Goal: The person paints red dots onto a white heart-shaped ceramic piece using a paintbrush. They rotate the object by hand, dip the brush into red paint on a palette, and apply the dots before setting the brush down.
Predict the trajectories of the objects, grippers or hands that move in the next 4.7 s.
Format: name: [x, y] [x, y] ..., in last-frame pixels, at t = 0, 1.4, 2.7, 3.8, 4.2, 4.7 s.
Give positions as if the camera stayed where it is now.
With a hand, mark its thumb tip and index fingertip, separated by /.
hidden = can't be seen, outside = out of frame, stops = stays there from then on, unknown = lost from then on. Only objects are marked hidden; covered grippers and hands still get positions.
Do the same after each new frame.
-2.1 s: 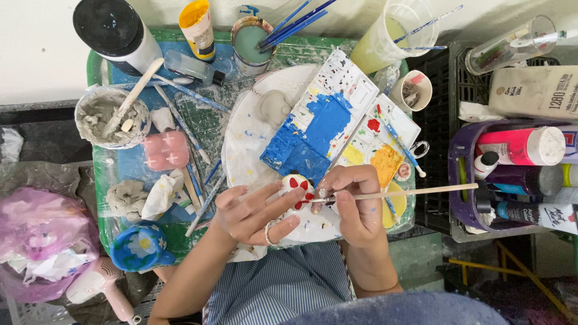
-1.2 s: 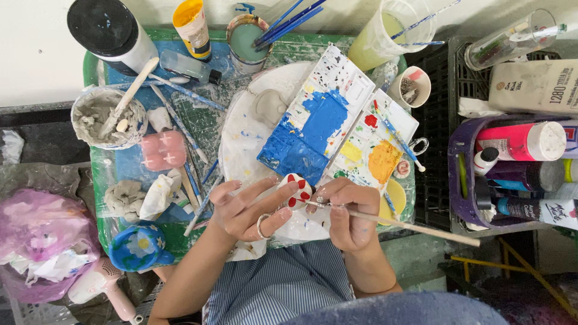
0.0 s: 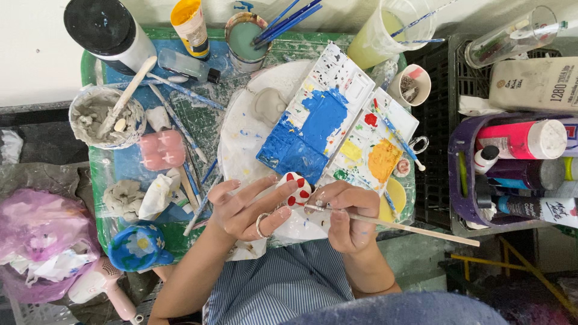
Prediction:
long wooden paintbrush: [390, 225] [390, 223] [385, 215] [380, 178] [381, 183] [384, 183]
right hand: [336, 206]/[338, 198] [337, 209]/[338, 202] [352, 200]/[349, 193] [343, 175]/[336, 176] stops

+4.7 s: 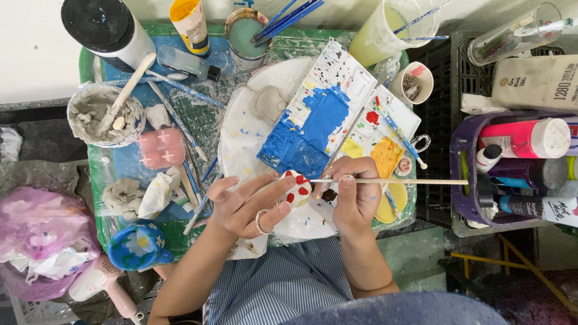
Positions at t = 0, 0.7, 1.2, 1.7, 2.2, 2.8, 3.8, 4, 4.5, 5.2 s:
long wooden paintbrush: [387, 181] [386, 175] [382, 230] [383, 211] [381, 220] [383, 222] [432, 139] [428, 139] [436, 157] [376, 233]
left hand: [284, 201]/[288, 204] [294, 204]/[288, 203] [289, 203]/[290, 198] [294, 200]/[285, 189] [293, 198]/[286, 188] [293, 198]/[287, 188] [294, 194]/[281, 188] [293, 193]/[281, 186] [293, 196]/[280, 185] [288, 193]/[284, 185]
right hand: [345, 172]/[341, 171] [347, 165]/[341, 165] [350, 213]/[356, 202] [345, 198]/[356, 188] [337, 199]/[349, 190] [339, 199]/[351, 190] [403, 123]/[401, 126] [401, 123]/[401, 124] [414, 136]/[412, 133] [335, 210]/[343, 204]

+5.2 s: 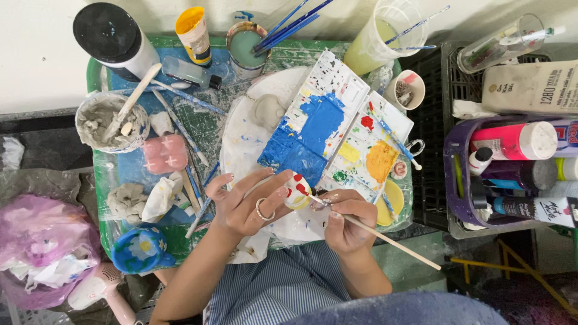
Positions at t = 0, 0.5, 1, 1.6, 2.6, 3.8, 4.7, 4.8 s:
long wooden paintbrush: [374, 232] [372, 234] [375, 223] [380, 213] [370, 231] stops
right hand: [333, 210]/[341, 205] [329, 210]/[341, 204] [335, 206]/[348, 198] [341, 196]/[353, 187] [328, 207]/[342, 198] [332, 209]/[346, 203] stops

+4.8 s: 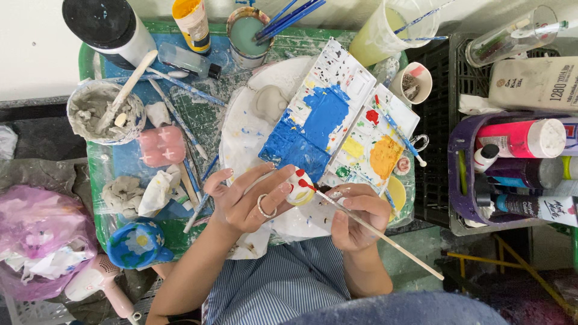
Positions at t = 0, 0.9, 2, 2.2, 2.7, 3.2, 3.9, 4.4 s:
long wooden paintbrush: [376, 232] [375, 232] [366, 234] [365, 234] [387, 227] [367, 234] [360, 239] [362, 237]
left hand: [294, 194]/[287, 181] [296, 194]/[286, 180] [285, 189]/[287, 183] stops
right hand: [338, 207]/[354, 201] [335, 208]/[350, 201] [330, 209]/[344, 203] [327, 208]/[340, 202] [361, 205]/[372, 200] [329, 211]/[339, 205] [321, 212]/[326, 208] [324, 214]/[329, 209]

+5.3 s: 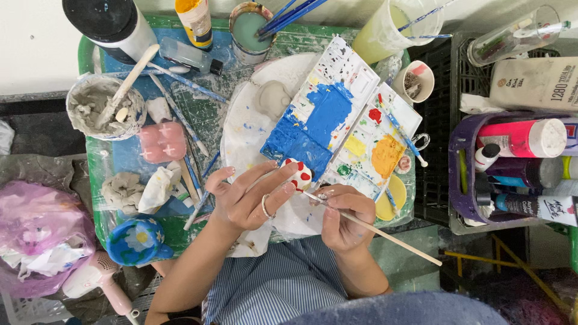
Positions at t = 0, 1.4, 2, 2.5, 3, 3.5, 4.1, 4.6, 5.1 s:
white heart-shaped ceramic piece with red dots: [297, 175] [297, 176] [296, 178] [299, 195] [294, 195] [297, 183] [297, 179] stops
long wooden paintbrush: [369, 227] [368, 232] [316, 226] [335, 231] [331, 213] [353, 211] [364, 230] stops
left hand: [287, 188]/[291, 185] [289, 191]/[291, 183] [284, 189]/[292, 184] [305, 204]/[287, 187] [301, 203]/[279, 190] [288, 192]/[289, 193] [292, 182]/[298, 187] [292, 189]/[299, 186] [291, 190]/[299, 186]
right hand: [327, 203]/[337, 196] [327, 212]/[330, 207] [279, 198]/[316, 180] [296, 213]/[317, 190] [295, 214]/[310, 188] [347, 188]/[340, 175] [334, 208]/[351, 201] [330, 206]/[349, 198] [330, 205]/[350, 198]

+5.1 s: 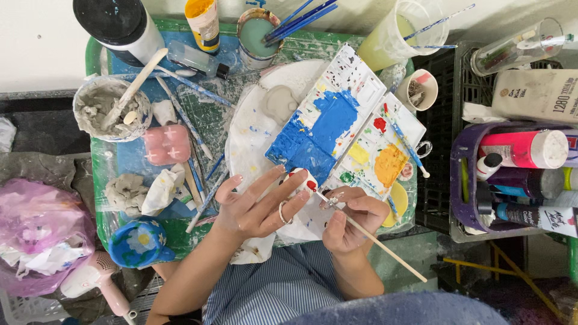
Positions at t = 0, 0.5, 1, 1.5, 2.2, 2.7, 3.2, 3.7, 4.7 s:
white heart-shaped ceramic piece with red dots: [304, 182] [305, 182] [305, 182] [305, 182] [304, 182] [297, 187] [282, 205] [279, 219] [271, 212]
long wooden paintbrush: [369, 235] [371, 236] [369, 237] [369, 240] [370, 238] [368, 238] [353, 249] [416, 237] [346, 255]
left hand: [298, 195]/[306, 191] [299, 187]/[305, 191] [300, 191]/[306, 190] [300, 196]/[308, 192] [299, 194]/[306, 191] [287, 198]/[296, 194] [270, 221]/[289, 200] [273, 252]/[296, 220] [269, 206]/[286, 185]
right hand: [336, 210]/[357, 204] [339, 206]/[360, 201] [336, 213]/[358, 206] [334, 212]/[356, 206] [339, 210]/[360, 204] [349, 219]/[348, 210] [329, 219]/[327, 216] [389, 201]/[381, 199] [321, 234]/[324, 230]

